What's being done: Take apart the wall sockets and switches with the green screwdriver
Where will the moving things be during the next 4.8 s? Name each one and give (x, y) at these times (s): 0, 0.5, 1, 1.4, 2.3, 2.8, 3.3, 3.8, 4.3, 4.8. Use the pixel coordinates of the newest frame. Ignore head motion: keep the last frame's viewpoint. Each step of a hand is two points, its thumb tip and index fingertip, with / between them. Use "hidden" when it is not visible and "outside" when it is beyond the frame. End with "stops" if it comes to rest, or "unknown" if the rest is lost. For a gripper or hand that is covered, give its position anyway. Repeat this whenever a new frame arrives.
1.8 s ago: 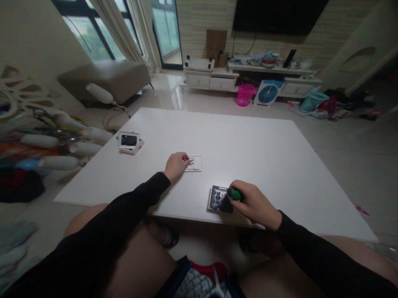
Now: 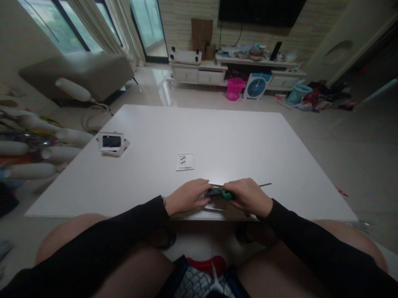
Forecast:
green-handled screwdriver: (228, 195) (242, 179) (234, 185) (234, 184) (232, 186) (232, 184) (232, 183) (233, 183) (232, 184) (238, 188)
black socket module: (216, 193) (214, 183) (211, 187) (213, 188) (212, 189) (212, 187) (212, 188) (212, 189) (211, 190) (212, 181)
left hand: (210, 200)/(214, 192) (212, 194)/(214, 186) (211, 199)/(210, 185) (211, 199)/(210, 186) (211, 198)/(211, 185) (213, 197)/(212, 183) (210, 182)/(213, 185) (210, 186)/(213, 186) (211, 188)/(212, 188) (207, 190)/(207, 181)
right hand: (228, 197)/(228, 197) (223, 179)/(227, 182) (215, 192)/(221, 186) (216, 191)/(222, 186) (215, 192)/(220, 187) (215, 190)/(221, 187) (216, 185)/(224, 191) (218, 186)/(224, 190) (217, 189)/(225, 191) (227, 178)/(222, 175)

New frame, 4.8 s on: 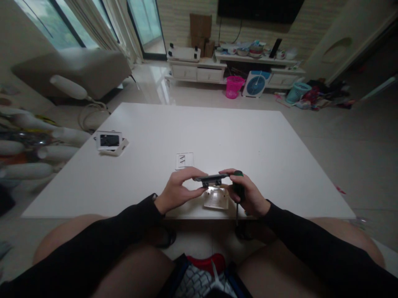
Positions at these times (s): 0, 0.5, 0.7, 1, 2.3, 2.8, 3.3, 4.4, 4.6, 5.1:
green-handled screwdriver: (238, 187) (238, 181) (238, 180) (235, 184) (248, 169) (228, 185) (236, 178) stops
black socket module: (212, 180) (216, 185) (216, 185) (213, 190) (229, 175) (218, 192) stops
white square faceplate frame: (185, 161) (185, 161) (185, 161) (185, 161) (185, 161) (185, 161) (186, 162) (202, 194) (202, 198) (166, 160)
left hand: (207, 189)/(207, 180) (202, 179)/(207, 166) (205, 174)/(208, 174) (212, 187)/(209, 185) (206, 184)/(205, 175) (206, 205)/(211, 177) (186, 170)/(187, 155) (196, 202)/(207, 178) (197, 210)/(211, 188) (170, 167)/(165, 150)
right hand: (227, 177)/(222, 174) (220, 183)/(222, 179) (220, 182)/(221, 180) (217, 185)/(220, 186) (231, 170)/(233, 168) (220, 188)/(221, 186) (227, 179)/(227, 177) (231, 179)/(232, 179) stops

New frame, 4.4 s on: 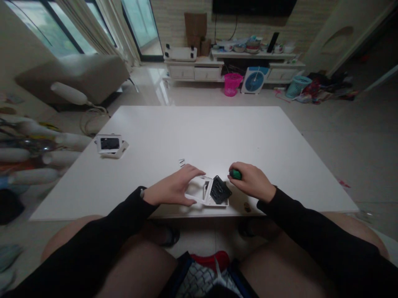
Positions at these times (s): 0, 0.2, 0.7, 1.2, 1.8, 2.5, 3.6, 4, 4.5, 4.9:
green-handled screwdriver: (237, 175) (235, 176) (235, 177) (235, 179) (234, 178) (233, 180) stops
white square faceplate frame: (200, 191) (199, 195) (166, 160) (165, 163) (165, 163) (165, 163) (165, 163) (165, 163) (165, 163) (173, 164)
white switch cover plate: (183, 162) (183, 162) (183, 162) (184, 165) (200, 188) (211, 195) stops
white switch cover plate: hidden hidden (189, 163) (189, 163) (189, 163) (189, 163) (207, 191) (206, 193) (209, 196) (209, 196)
left hand: (196, 200)/(206, 176) (197, 208)/(210, 186) (170, 167)/(165, 150) (183, 173)/(185, 156) (198, 195)/(205, 173) (214, 206)/(217, 183) (204, 199)/(211, 181) (204, 202)/(213, 187) (212, 205)/(216, 188) (179, 172)/(180, 157)
right hand: (230, 177)/(231, 177) (228, 178)/(230, 178) (229, 179)/(231, 179) (229, 181)/(231, 181) (230, 182)/(230, 181) (229, 182)/(229, 181) stops

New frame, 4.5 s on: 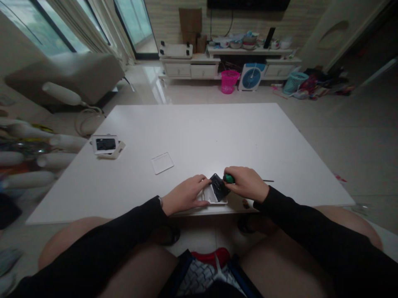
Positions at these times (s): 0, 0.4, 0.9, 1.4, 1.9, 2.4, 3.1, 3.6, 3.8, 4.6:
green-handled screwdriver: (229, 179) (230, 179) (232, 178) (234, 175) (240, 170) (235, 179) (234, 181) stops
black socket module: (219, 187) (219, 187) (219, 187) (219, 187) (219, 187) (219, 187) (219, 187) (208, 179) (188, 164) (99, 168)
white socket back box: (215, 199) (215, 199) (215, 199) (215, 199) (215, 199) (215, 199) (213, 200) (206, 192) (189, 176) (98, 177)
white square faceplate frame: (162, 163) (170, 164) (180, 164) (209, 183) (216, 175) (217, 183) (218, 185) (208, 182) (188, 168) (91, 168)
white switch cover plate: (207, 194) (206, 194) (206, 194) (206, 194) (206, 194) (206, 194) (207, 195) (200, 189) hidden hidden
left hand: (210, 203)/(214, 186) (177, 171)/(177, 156) (182, 172)/(181, 155) (208, 194)/(213, 164) (206, 188)/(207, 164) (212, 204)/(215, 175) (211, 206)/(217, 183) (203, 198)/(205, 189) (189, 181)/(185, 174) (99, 184)/(95, 179)
right hand: (227, 182)/(227, 181) (228, 182)/(228, 181) (229, 181)/(231, 180) (217, 181)/(219, 180) (231, 171)/(227, 170) (234, 182)/(230, 183) (234, 183)/(232, 184) (234, 184)/(231, 185) (236, 184)/(233, 186) (239, 184)/(236, 187)

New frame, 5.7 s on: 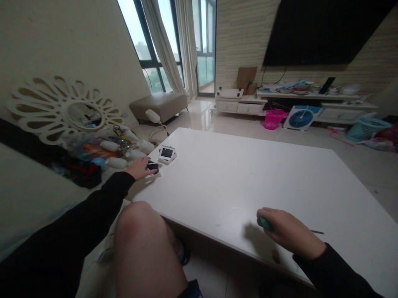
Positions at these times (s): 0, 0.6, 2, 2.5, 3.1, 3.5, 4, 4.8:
green-handled screwdriver: (265, 223) (266, 225) (260, 228) (258, 228) (257, 228) (267, 220) (259, 217) (261, 203)
black socket module: (167, 152) (166, 151) (193, 160) (217, 174) (227, 187) (242, 202) stops
white square faceplate frame: (166, 153) (166, 152) (192, 160) (217, 175) (226, 187) (241, 203) (240, 202) (222, 183)
white socket back box: (169, 159) hidden (191, 166) (217, 181) (226, 195) (240, 212) stops
left hand: (155, 170)/(151, 161) (178, 163)/(177, 159) (203, 179)/(203, 173) (214, 188)/(215, 171) (221, 202)/(224, 179) (234, 210)/(236, 194) (232, 194)/(231, 198) (217, 179)/(216, 178)
right hand: (268, 226)/(265, 229) (269, 227)/(266, 230) (269, 230)/(250, 221) (261, 229)/(251, 223) (261, 230)/(252, 223) (269, 223)/(259, 217) (259, 219)/(251, 207) (254, 204)/(250, 203)

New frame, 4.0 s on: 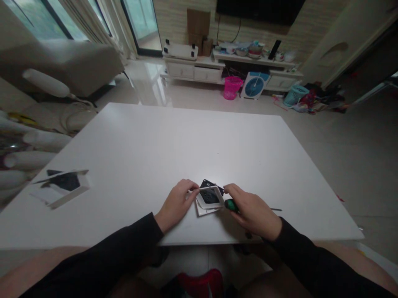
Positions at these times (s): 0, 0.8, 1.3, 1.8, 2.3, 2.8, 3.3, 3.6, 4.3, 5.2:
green-handled screwdriver: (232, 205) (232, 188) (241, 181) (256, 165) (248, 170) (244, 176) (239, 187) (238, 188) (234, 193) (233, 194)
black socket module: (210, 193) (211, 193) (217, 192) (235, 175) (230, 181) stops
white square faceplate frame: (210, 197) (187, 176) (192, 180) stops
white socket back box: (207, 207) (207, 207) (207, 207) (210, 202) (210, 203) (209, 200) (208, 194) (205, 193) (208, 194) (205, 192)
left hand: (199, 189)/(199, 192) (179, 172)/(177, 170) (179, 179)/(182, 175) (207, 217)/(209, 188) (203, 215)/(211, 191) (200, 209)/(213, 192) (206, 208)/(205, 191) (204, 206)/(202, 196) (199, 205)/(204, 198) (201, 204)/(201, 197)
right hand: (232, 208)/(222, 197) (224, 192)/(221, 190) (229, 182)/(227, 182) (247, 169)/(244, 168) (243, 176)/(240, 177) (239, 179)/(238, 180) (235, 191)/(234, 191) (234, 192)/(233, 193) (231, 197)/(229, 196) (231, 198)/(230, 197)

